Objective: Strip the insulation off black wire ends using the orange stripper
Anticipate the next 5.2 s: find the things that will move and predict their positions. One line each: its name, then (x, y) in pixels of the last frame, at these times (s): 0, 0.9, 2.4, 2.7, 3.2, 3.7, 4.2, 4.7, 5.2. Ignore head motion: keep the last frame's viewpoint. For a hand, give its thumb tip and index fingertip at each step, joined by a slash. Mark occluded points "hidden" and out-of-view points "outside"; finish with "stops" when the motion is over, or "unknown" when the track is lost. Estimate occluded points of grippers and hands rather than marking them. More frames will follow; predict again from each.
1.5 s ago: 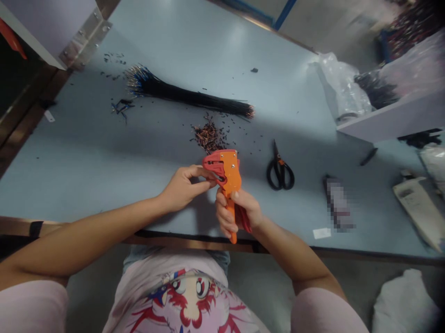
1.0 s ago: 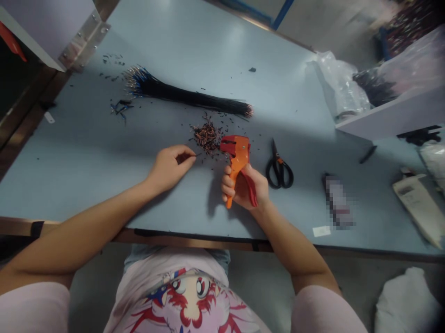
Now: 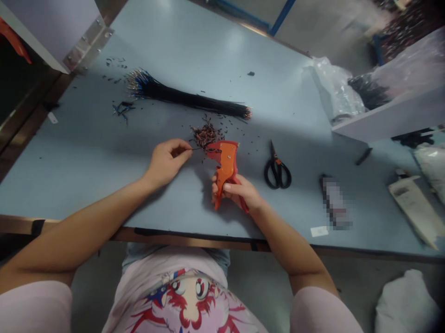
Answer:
short black wire piece: (195, 149) (200, 155) stops
left hand: (192, 151)/(191, 152) (196, 156)/(198, 156) (196, 158)/(199, 159) stops
right hand: (224, 186)/(215, 180) (221, 189)/(212, 185) (222, 189)/(215, 190) (224, 186)/(216, 190) (224, 187)/(214, 190) (225, 188)/(210, 188) (224, 187)/(213, 190) (223, 186)/(217, 192) (224, 183)/(222, 193)

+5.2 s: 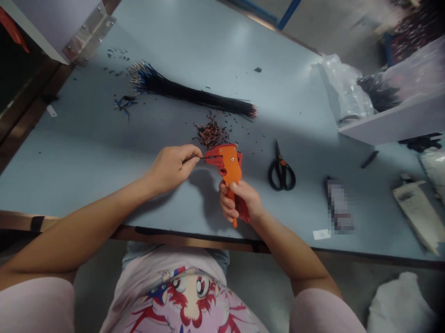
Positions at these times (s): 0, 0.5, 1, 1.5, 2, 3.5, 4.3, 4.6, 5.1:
short black wire piece: (204, 157) (197, 144) (203, 154) (205, 157) (206, 160) (205, 155) (205, 160) (204, 154) (199, 137)
left hand: (199, 160)/(202, 161) (193, 146)/(194, 146) (199, 155)/(199, 155) (200, 158)/(201, 159) (200, 161)/(202, 163) (202, 156)/(203, 157) (202, 160)/(203, 163) (197, 153)/(199, 154) (193, 142)/(197, 137)
right hand: (230, 185)/(226, 195) (235, 177)/(224, 180) (227, 188)/(215, 188) (226, 188)/(217, 192) (226, 190)/(225, 198) (230, 189)/(217, 190) (227, 190)/(225, 197) (235, 179)/(230, 186) (235, 178)/(223, 178)

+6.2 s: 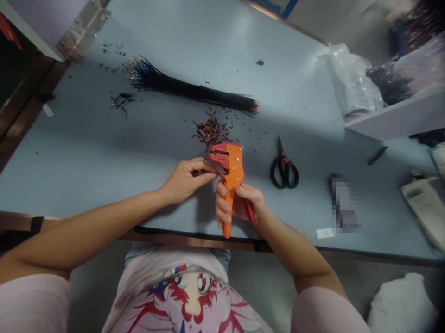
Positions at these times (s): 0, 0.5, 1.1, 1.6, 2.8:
orange wire stripper: (232, 175) (232, 174) (230, 168) (224, 168) (233, 162)
short black wire piece: (217, 173) (218, 174) (212, 168) (210, 166) hidden
left hand: (217, 176)/(220, 174) (218, 176)/(222, 174) (211, 170)/(215, 168) (210, 169)/(211, 167) (202, 155)/(200, 161)
right hand: (237, 188)/(226, 193) (238, 189)/(228, 194) (228, 175)/(227, 189) (223, 169)/(224, 185) (236, 184)/(224, 175)

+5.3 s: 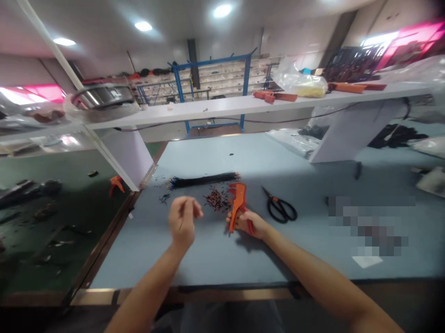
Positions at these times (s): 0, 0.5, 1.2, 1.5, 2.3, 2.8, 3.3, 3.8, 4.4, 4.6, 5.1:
orange wire stripper: (238, 202) (231, 214) (229, 217) (229, 217) (230, 216) (230, 218) (231, 215) (231, 213) (230, 217) stops
left hand: (196, 200)/(199, 198) (207, 209)/(210, 207) (211, 211)/(212, 211) (210, 212)/(212, 212) (209, 212)/(213, 212) (211, 212)/(212, 214) (211, 211)/(213, 215) (210, 210)/(212, 210) (213, 213)/(214, 213) stops
right hand: (240, 219)/(233, 209) (237, 229)/(225, 219) (232, 227)/(225, 227) (231, 230)/(227, 229) (232, 229)/(227, 231) (231, 230)/(230, 232) (231, 227)/(235, 231) (236, 221)/(230, 224) (234, 230)/(229, 232) (233, 229)/(229, 232) (232, 230)/(234, 233)

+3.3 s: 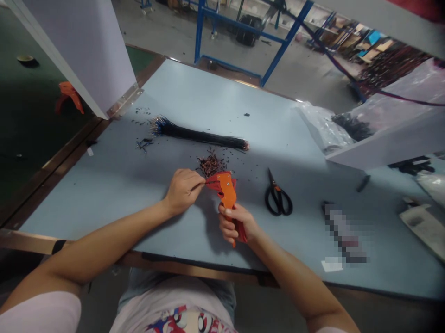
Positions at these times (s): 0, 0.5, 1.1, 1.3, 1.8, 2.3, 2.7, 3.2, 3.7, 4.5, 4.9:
orange wire stripper: (229, 196) (230, 193) (227, 197) (227, 198) (229, 198) (230, 194) (237, 189) (229, 194) (227, 198) stops
left hand: (205, 183)/(205, 187) (203, 180)/(205, 179) (206, 184)/(207, 185) (206, 184)/(207, 185) (206, 185)/(206, 187) (206, 182)/(208, 185) (200, 177)/(202, 176) (203, 181)/(207, 181) (205, 185)/(207, 186) stops
right hand: (225, 212)/(227, 215) (234, 207)/(224, 204) (228, 216)/(219, 213) (228, 216)/(220, 215) (226, 217)/(226, 217) (228, 207)/(226, 209) (242, 203)/(230, 198) (232, 213)/(218, 207) (226, 215)/(219, 213) (226, 216)/(219, 215) (223, 218)/(221, 216)

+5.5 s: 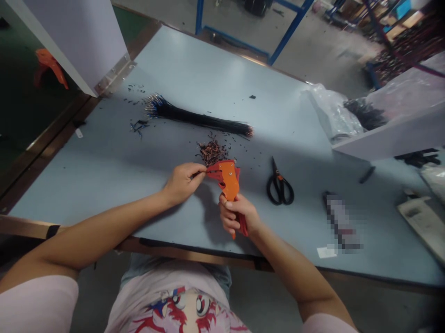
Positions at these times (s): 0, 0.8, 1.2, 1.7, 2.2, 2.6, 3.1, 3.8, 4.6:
short black wire piece: (209, 171) (207, 163) (205, 164) (204, 162) (210, 167) (208, 166) (203, 164) (206, 166) (210, 171)
left hand: (205, 173)/(208, 174) (204, 166)/(206, 163) (204, 166)/(200, 165) (203, 161)/(202, 164) (208, 170)/(207, 169) (206, 166)/(204, 167) (198, 165)/(199, 164) (201, 166)/(200, 166) (205, 174)/(207, 174)
right hand: (226, 204)/(228, 205) (232, 196)/(220, 186) (231, 192)/(220, 186) (229, 191)/(218, 183) (232, 197)/(218, 187) (231, 201)/(217, 190) (227, 211)/(216, 193) (230, 203)/(217, 193) (229, 208)/(217, 199)

